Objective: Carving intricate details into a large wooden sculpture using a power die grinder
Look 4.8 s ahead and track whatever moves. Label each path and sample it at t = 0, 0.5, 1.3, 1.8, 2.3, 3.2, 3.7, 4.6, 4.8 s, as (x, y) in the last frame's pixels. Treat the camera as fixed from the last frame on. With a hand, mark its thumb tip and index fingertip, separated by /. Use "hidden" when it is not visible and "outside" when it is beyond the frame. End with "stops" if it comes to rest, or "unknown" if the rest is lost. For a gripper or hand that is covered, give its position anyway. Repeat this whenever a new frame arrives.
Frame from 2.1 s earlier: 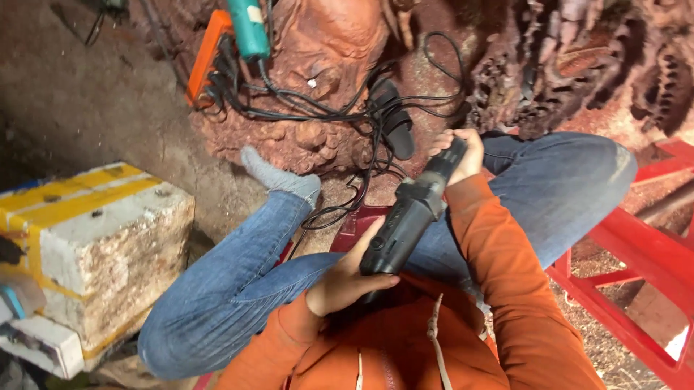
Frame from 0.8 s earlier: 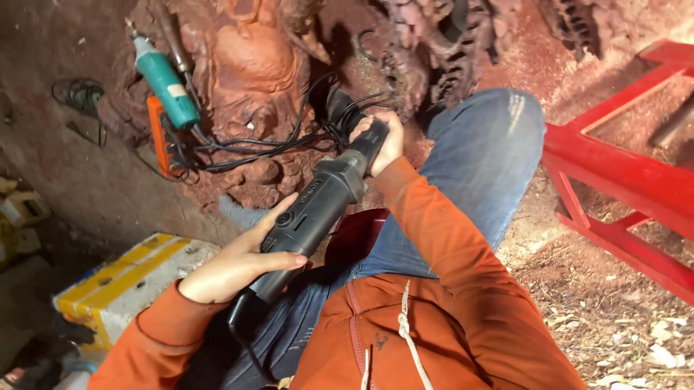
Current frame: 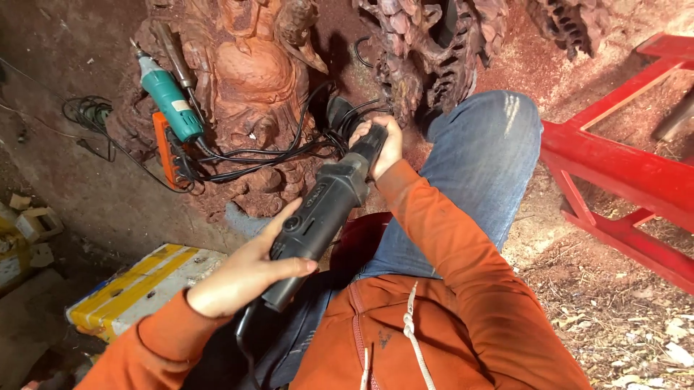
black electric die grinder: (324, 210) (333, 229) (327, 225) (323, 214) (327, 219) (357, 227) (363, 229) (371, 226) (371, 227)
left hand: (309, 268)/(303, 199) (315, 303)/(305, 240) (311, 283)/(304, 216) (308, 276)/(307, 206) (317, 279)/(304, 207) (352, 272)/(339, 230) (357, 271)/(344, 228) (360, 274)/(349, 233) (359, 274)/(349, 233)
right hand: (378, 119)/(374, 122) (369, 134)/(366, 137) (380, 129)/(376, 134) (377, 130)/(373, 135) (377, 128)/(373, 134) (389, 133)/(386, 138) (394, 137)/(390, 136) (399, 139)/(399, 136) (400, 137)/(400, 134)

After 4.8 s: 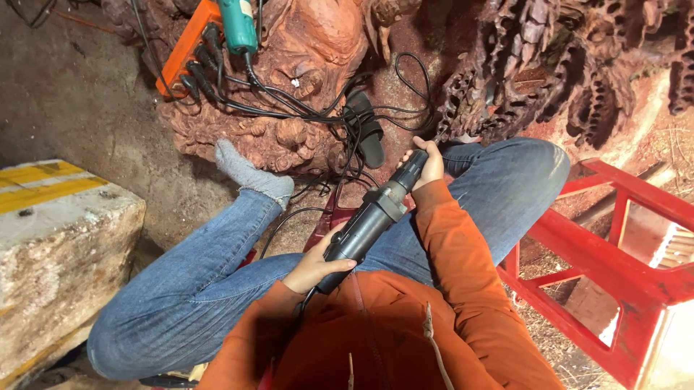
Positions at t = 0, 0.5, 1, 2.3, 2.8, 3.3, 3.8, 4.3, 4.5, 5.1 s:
black electric die grinder: (373, 220) (374, 220) (373, 217) (377, 218) (377, 218) (378, 218) (380, 213) (389, 211) (384, 214) (384, 213)
left hand: (366, 266)/(354, 221) (369, 267)/(356, 221) (371, 267)/(355, 219) (369, 267)/(357, 221) (371, 265)/(358, 221) (371, 265)/(358, 220) (380, 261)/(364, 212) (387, 262)/(364, 210) (394, 265)/(369, 211) (379, 267)/(360, 210)
right hand: (420, 140)/(415, 136) (423, 139)/(418, 135) (417, 135)/(411, 128) (425, 137)/(421, 130) (425, 140)/(420, 134) (426, 139)/(422, 131) (432, 135)/(424, 127) (433, 129)/(420, 125) (424, 129)/(413, 125) (431, 135)/(420, 129)

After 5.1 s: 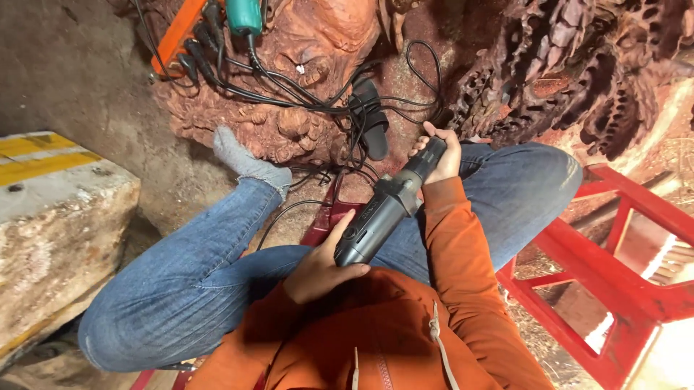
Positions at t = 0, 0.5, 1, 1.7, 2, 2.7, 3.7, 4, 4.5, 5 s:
black electric die grinder: (384, 209) (386, 207) (387, 202) (385, 208) (384, 204) (375, 188) (368, 203) (368, 203) (369, 204) (368, 211)
left hand: (377, 269)/(360, 206) (371, 264)/(362, 205) (374, 259)/(365, 202) (378, 260)/(363, 205) (383, 260)/(368, 204) (357, 234)/(352, 184) (364, 255)/(351, 200) (362, 256)/(351, 201) (365, 254)/(352, 201) (363, 266)/(351, 211)
right hand: (438, 129)/(426, 123) (444, 129)/(434, 123) (443, 125)/(433, 119) (437, 129)/(427, 125) (434, 126)/(422, 121) (436, 124)/(423, 118) (427, 122)/(417, 117) (428, 120)/(417, 115) (424, 122)/(415, 119) (423, 131)/(415, 128)

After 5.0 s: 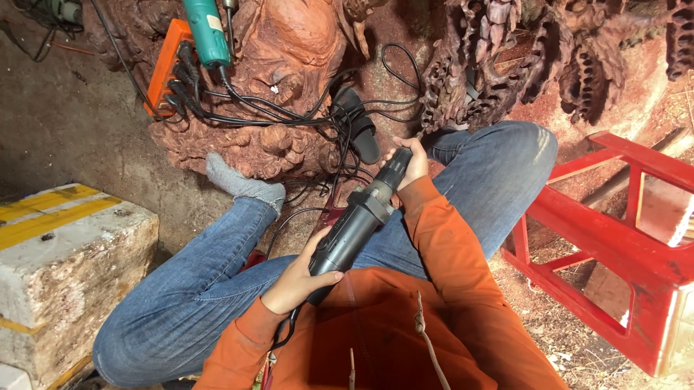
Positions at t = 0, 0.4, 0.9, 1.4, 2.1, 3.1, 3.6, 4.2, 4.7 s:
black electric die grinder: (357, 222) (344, 220) (350, 210) (350, 200) (349, 207) (369, 207) stops
left hand: (352, 276)/(337, 224) (328, 288)/(317, 229) (324, 264)/(322, 218) (313, 250)/(317, 207) (321, 266)/(313, 221) (361, 264)/(339, 218) (354, 266)/(339, 218) (351, 266)/(340, 224) (353, 267)/(340, 225)
right hand: (403, 139)/(396, 137) (386, 146)/(380, 147) (399, 147)/(396, 152) (405, 142)/(402, 146) (396, 142)/(391, 147) (413, 135)/(414, 125) (406, 133)/(412, 121) stops

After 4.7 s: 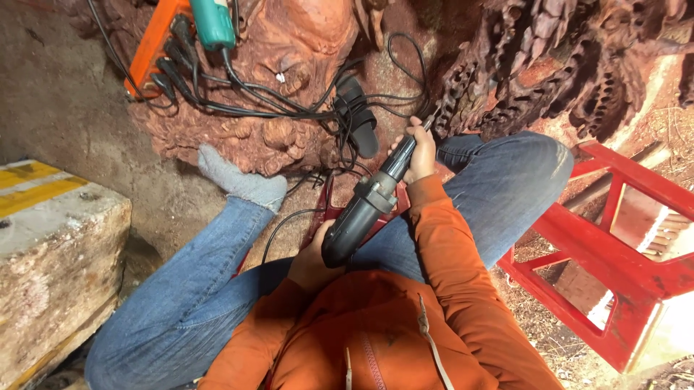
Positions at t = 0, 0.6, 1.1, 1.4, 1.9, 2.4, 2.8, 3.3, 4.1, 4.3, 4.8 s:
black electric die grinder: (368, 202) (368, 201) (372, 202) (373, 201) (372, 201) (373, 210) (374, 206) (385, 196) (390, 188) (391, 183) (393, 180)
left hand: (355, 266)/(340, 221) (358, 262)/(342, 215) (359, 263)/(342, 216) (355, 263)/(340, 219) (354, 263)/(341, 219) (349, 267)/(339, 221) (346, 264)/(339, 218) (357, 264)/(349, 204) (413, 260)/(372, 187) (425, 259)/(374, 185) (441, 263)/(384, 186)
right hand: (410, 128)/(414, 117) (410, 126)/(415, 114) (420, 128)/(422, 117) (419, 128)/(423, 115) (417, 127)/(427, 115) (419, 139)/(427, 125) (421, 130)/(423, 118) (435, 113)/(433, 109) (435, 83)/(433, 87) (434, 78)/(429, 82) (435, 74)/(430, 79)

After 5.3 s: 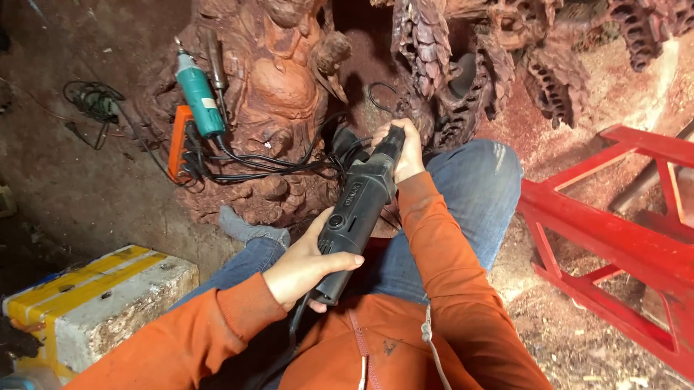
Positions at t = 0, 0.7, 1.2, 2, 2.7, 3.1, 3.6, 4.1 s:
left hand: (366, 260)/(335, 213) (360, 256)/(335, 207) (363, 248)/(340, 204) (359, 272)/(340, 218) (339, 274)/(335, 217) (355, 265)/(342, 200) (356, 247)/(354, 188) (378, 246)/(346, 190)
right hand: (395, 120)/(391, 125) (397, 119)/(395, 124) (400, 122)/(399, 127) (404, 132)/(402, 135) (398, 132)/(401, 134) (403, 123)/(402, 124) (399, 114)/(398, 116) (394, 114)/(394, 118)

